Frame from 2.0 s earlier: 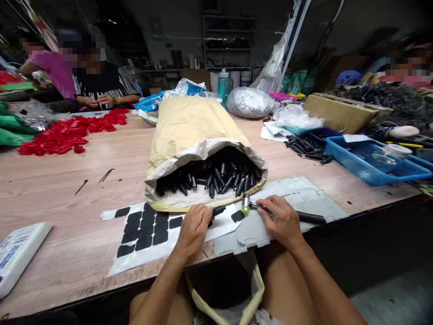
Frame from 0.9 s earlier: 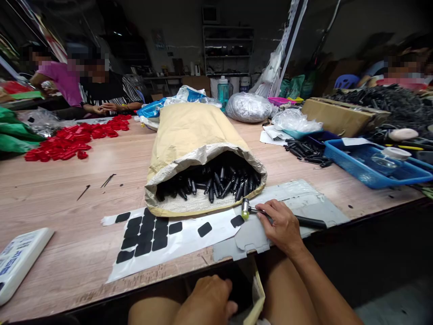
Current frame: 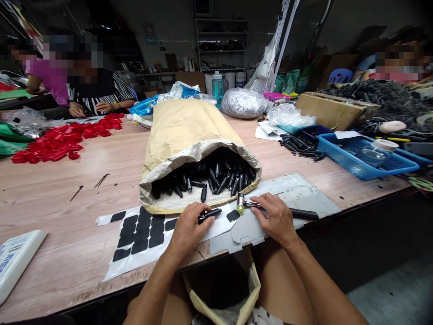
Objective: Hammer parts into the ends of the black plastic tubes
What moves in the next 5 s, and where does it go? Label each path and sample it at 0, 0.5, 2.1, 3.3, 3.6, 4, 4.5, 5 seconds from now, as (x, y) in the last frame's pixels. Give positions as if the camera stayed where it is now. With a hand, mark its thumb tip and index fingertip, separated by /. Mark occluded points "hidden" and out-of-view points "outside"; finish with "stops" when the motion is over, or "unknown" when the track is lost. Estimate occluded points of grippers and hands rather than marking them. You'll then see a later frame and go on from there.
black plastic tube: (204, 193) (204, 193) (204, 193) (204, 193) (204, 196) (205, 199) (217, 219) (214, 222)
left hand: (211, 216)/(212, 212) (213, 224)/(214, 219) (208, 210)/(205, 226) (226, 295)/(230, 287) (199, 208)/(216, 202) (203, 202)/(208, 199) (222, 224)/(221, 217) (216, 226)/(218, 220)

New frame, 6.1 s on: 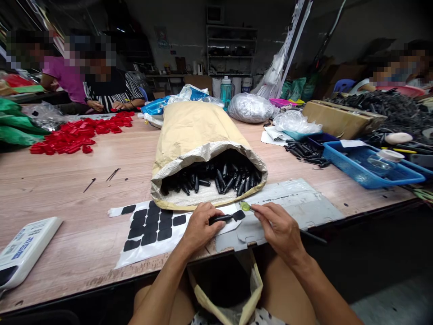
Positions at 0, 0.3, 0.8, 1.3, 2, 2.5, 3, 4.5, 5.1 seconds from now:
small mallet with yellow-green tip and black handle: (283, 224) (293, 218) stops
left hand: (223, 222)/(225, 218) (222, 220)/(225, 214) (221, 219)/(225, 216) (219, 219)/(224, 217) (222, 223)/(226, 218) (222, 225)/(223, 218) (225, 224)/(227, 222) (229, 292)/(231, 286) (191, 188)/(202, 183)
right hand: (259, 214)/(251, 206) (264, 209)/(259, 203) (227, 220)/(232, 222) (226, 220)/(232, 225) (228, 224)/(232, 223) (228, 225)/(230, 221) (229, 223)/(231, 223) (262, 208)/(263, 203) (263, 209)/(263, 202)

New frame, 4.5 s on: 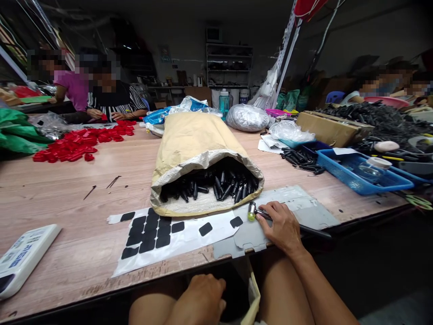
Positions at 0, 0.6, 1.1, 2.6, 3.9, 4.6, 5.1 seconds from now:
small mallet with yellow-green tip and black handle: (289, 224) (289, 223) (290, 223) (263, 241) (281, 219) stops
black plastic tube: (196, 190) (198, 193) (219, 222) (215, 225) (221, 222) (222, 227) hidden
left hand: (228, 302)/(230, 296) (191, 194)/(202, 190) (219, 226)/(221, 221) (218, 228)/(220, 225) (218, 219)/(216, 227) (223, 234)/(224, 231) (228, 295)/(235, 290)
right hand: (260, 215)/(261, 209) (261, 215)/(261, 208) (261, 215)/(261, 208) (240, 225)/(232, 216) (224, 223)/(229, 225) (249, 219)/(256, 214) (250, 219)/(255, 214)

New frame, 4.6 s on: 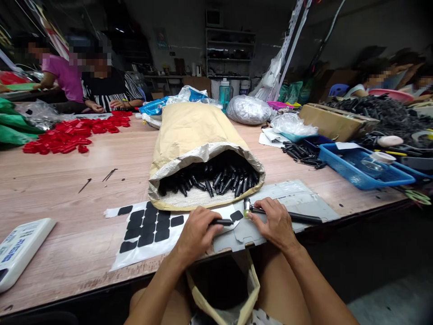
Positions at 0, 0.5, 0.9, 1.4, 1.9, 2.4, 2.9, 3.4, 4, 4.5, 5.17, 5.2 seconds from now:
small mallet with yellow-green tip and black handle: (283, 214) (283, 215) (284, 214) (285, 213) (284, 213) (284, 215) (284, 219) (261, 234) (267, 234) (288, 217) (287, 213) (287, 213)
black plastic tube: (209, 189) (209, 189) (209, 189) (210, 187) (209, 188) (218, 219) stops
left hand: (222, 228)/(224, 225) (227, 286)/(233, 280) unknown
right hand: (249, 213)/(255, 208) (249, 213)/(255, 208) (249, 213)/(255, 208) (249, 213)/(254, 208) (249, 213)/(255, 208) (252, 217)/(255, 209) (257, 209)/(252, 202) (237, 220)/(229, 211) (242, 221)/(233, 212) (262, 210)/(256, 206) (227, 229)/(230, 220) (226, 230)/(229, 221)

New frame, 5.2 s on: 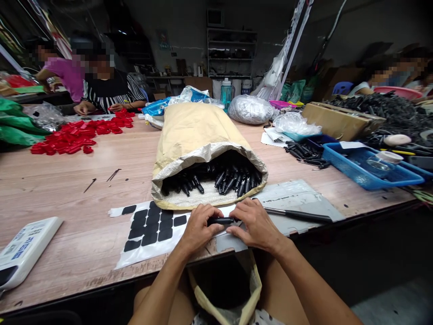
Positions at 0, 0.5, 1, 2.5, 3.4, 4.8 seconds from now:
small mallet with yellow-green tip and black handle: (291, 213) (291, 213) (290, 214) (293, 213) (294, 214) (270, 234)
black plastic tube: (198, 185) (198, 185) (198, 185) (198, 185) (227, 215) (218, 218)
left hand: (221, 224)/(223, 220) (221, 225)/(222, 223) (222, 216)/(224, 223) (231, 298)/(232, 296) (229, 220)/(231, 214) (222, 221)/(223, 219)
right hand: (229, 229)/(232, 220) (226, 225)/(230, 226) (255, 211)/(254, 207) (260, 206)/(260, 207) (263, 207)/(262, 207) (246, 219)/(238, 210)

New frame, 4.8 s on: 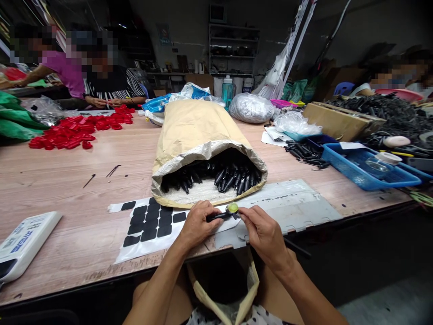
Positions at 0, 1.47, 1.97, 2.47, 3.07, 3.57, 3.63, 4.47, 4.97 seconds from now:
small mallet with yellow-green tip and black handle: (269, 232) (292, 216) (292, 215) (292, 215) (293, 216) (293, 215) (293, 216) (256, 234) (266, 234)
black plastic tube: hidden hidden hidden hidden (218, 178) (217, 214) stops
left hand: (221, 219)/(223, 216) (224, 228)/(226, 222) unknown
right hand: (246, 216)/(237, 208) (266, 207)/(264, 203) (266, 206)/(264, 203) (266, 207)/(264, 203) (267, 206)/(265, 204) (267, 207)/(264, 202) (267, 207)/(264, 202) (232, 219)/(222, 210) (241, 217)/(233, 208)

